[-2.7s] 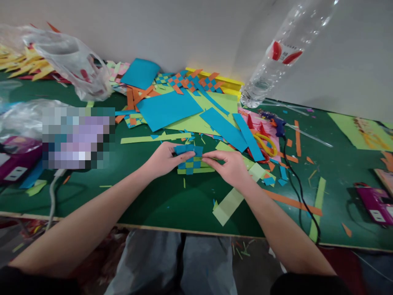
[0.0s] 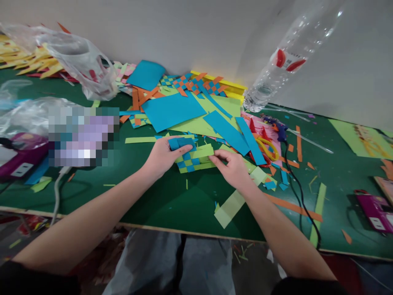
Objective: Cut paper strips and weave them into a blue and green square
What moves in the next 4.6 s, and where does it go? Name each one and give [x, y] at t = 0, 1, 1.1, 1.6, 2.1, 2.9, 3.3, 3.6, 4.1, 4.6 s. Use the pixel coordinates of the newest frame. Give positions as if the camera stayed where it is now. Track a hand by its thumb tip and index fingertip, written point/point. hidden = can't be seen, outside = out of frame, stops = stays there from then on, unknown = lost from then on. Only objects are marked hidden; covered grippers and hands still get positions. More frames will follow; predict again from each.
blue and green woven paper square: [190, 157] [196, 151] [197, 150] [202, 143] [202, 145] [190, 158] stops
left hand: [192, 146]/[187, 146] [198, 156]/[194, 144] [199, 156]/[196, 144] [194, 150]/[193, 150] [194, 150]/[192, 154] [194, 150]/[191, 150] [193, 149]/[188, 153] [197, 152]/[193, 156] [193, 150]/[192, 151] [193, 148]/[191, 150]
right hand: [210, 156]/[210, 162] [211, 155]/[212, 154] [211, 155]/[212, 154] [218, 148]/[217, 148] [216, 150]/[216, 151] [204, 163]/[207, 167] [205, 165]/[205, 149] [206, 160]/[205, 161] stops

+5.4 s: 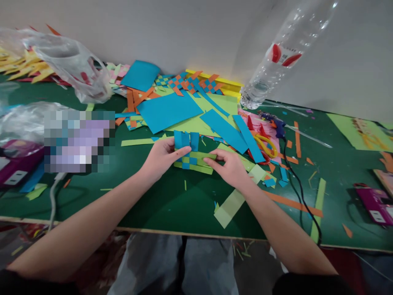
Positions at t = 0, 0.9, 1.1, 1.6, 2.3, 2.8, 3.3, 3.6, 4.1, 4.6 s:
blue and green woven paper square: [190, 156] [189, 156] [191, 153] [198, 152] [199, 151] [200, 155] [196, 164] [195, 163] [195, 163] [190, 157]
left hand: [191, 149]/[191, 146] [191, 148]/[188, 146] [189, 147]/[184, 141] [191, 156]/[187, 154] [191, 158]/[187, 156] [194, 160]/[191, 154] [197, 161]/[196, 158] [196, 158]/[192, 159] [196, 158]/[190, 161] [189, 148]/[186, 150]
right hand: [203, 160]/[207, 162] [200, 168]/[201, 155] [208, 157]/[210, 146] [211, 156]/[215, 147] [208, 158]/[211, 152] [205, 158]/[204, 160] [200, 166]/[197, 162] [207, 158]/[206, 159] [207, 158]/[206, 155] [203, 171]/[204, 147]

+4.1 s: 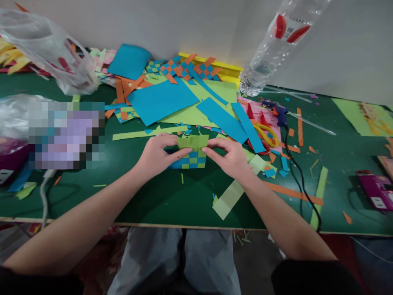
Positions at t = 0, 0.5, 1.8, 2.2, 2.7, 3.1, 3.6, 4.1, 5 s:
blue and green woven paper square: [191, 155] [185, 149] [186, 148] [186, 149] [187, 150] [189, 152] [193, 147] [195, 141] [192, 145]
left hand: [192, 150]/[186, 153] [184, 139]/[182, 141] [184, 140]/[166, 151] [186, 144]/[181, 149] [185, 144]/[183, 146] [187, 147]/[186, 148] [182, 138]/[183, 124] [191, 151]/[186, 144] [189, 148]/[188, 142]
right hand: [203, 150]/[202, 147] [199, 163]/[199, 137] [199, 155]/[201, 151] [198, 157]/[205, 157] [195, 166]/[201, 157] [195, 166]/[200, 156] [200, 151]/[197, 144] [204, 146]/[204, 145] [204, 146]/[203, 140]

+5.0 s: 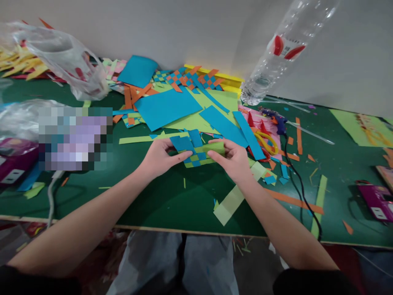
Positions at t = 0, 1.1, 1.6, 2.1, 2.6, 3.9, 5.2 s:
blue and green woven paper square: [195, 151] [192, 158] [189, 157] [189, 157] [186, 154] [189, 149] [192, 158]
left hand: [193, 153]/[191, 148] [193, 154]/[189, 152] [192, 152]/[186, 151] [191, 151]/[184, 148] [188, 147]/[183, 145] [185, 140]/[187, 136] [193, 154]/[188, 154]
right hand: [207, 153]/[206, 146] [201, 161]/[197, 160] [199, 163]/[195, 161] [199, 164]/[197, 163] [198, 168]/[198, 162] [201, 161]/[205, 163] [200, 162]/[196, 161]

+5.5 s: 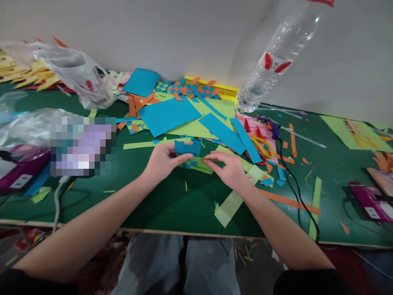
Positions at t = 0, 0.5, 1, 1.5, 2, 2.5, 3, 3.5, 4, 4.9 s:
blue and green woven paper square: [192, 158] [201, 163] [202, 172] [203, 174] [200, 165] [193, 163] [192, 161] [188, 158] [188, 157] [189, 154]
left hand: [193, 155]/[192, 150] [196, 160]/[193, 164] [199, 160]/[200, 161] [199, 162]/[200, 160] [197, 163]/[196, 162] [197, 161]/[194, 159] [196, 158]/[191, 158] [192, 153]/[187, 154] [189, 149]/[188, 147] [196, 163]/[192, 154]
right hand: [204, 161]/[201, 161] [204, 161]/[205, 153] [204, 159]/[208, 167] [204, 161]/[209, 166] [200, 166]/[203, 156] [201, 167]/[198, 165] [202, 165]/[198, 164] [203, 162]/[201, 163] [203, 160]/[218, 168] [201, 162]/[221, 167]

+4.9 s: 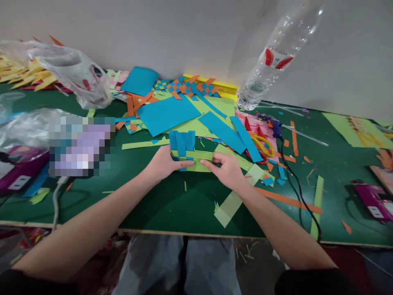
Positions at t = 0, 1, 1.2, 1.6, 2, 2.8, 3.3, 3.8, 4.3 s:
blue and green woven paper square: [187, 154] [188, 150] [187, 149] [190, 152] [188, 160] [185, 157] [187, 159] [187, 161] [193, 164]
left hand: [195, 163]/[191, 153] [196, 163]/[194, 156] [196, 163]/[193, 156] [196, 167]/[193, 162] [194, 158]/[193, 157] [186, 147]/[185, 148] [191, 153]/[189, 154] [186, 148]/[186, 144] [198, 170]/[197, 147]
right hand: [200, 162]/[220, 167] [201, 163]/[204, 167] [201, 163]/[205, 169] [203, 161]/[203, 155] [200, 165]/[199, 166] [205, 159]/[204, 162] [197, 162]/[197, 152] [192, 158]/[195, 162] [201, 154]/[193, 142]

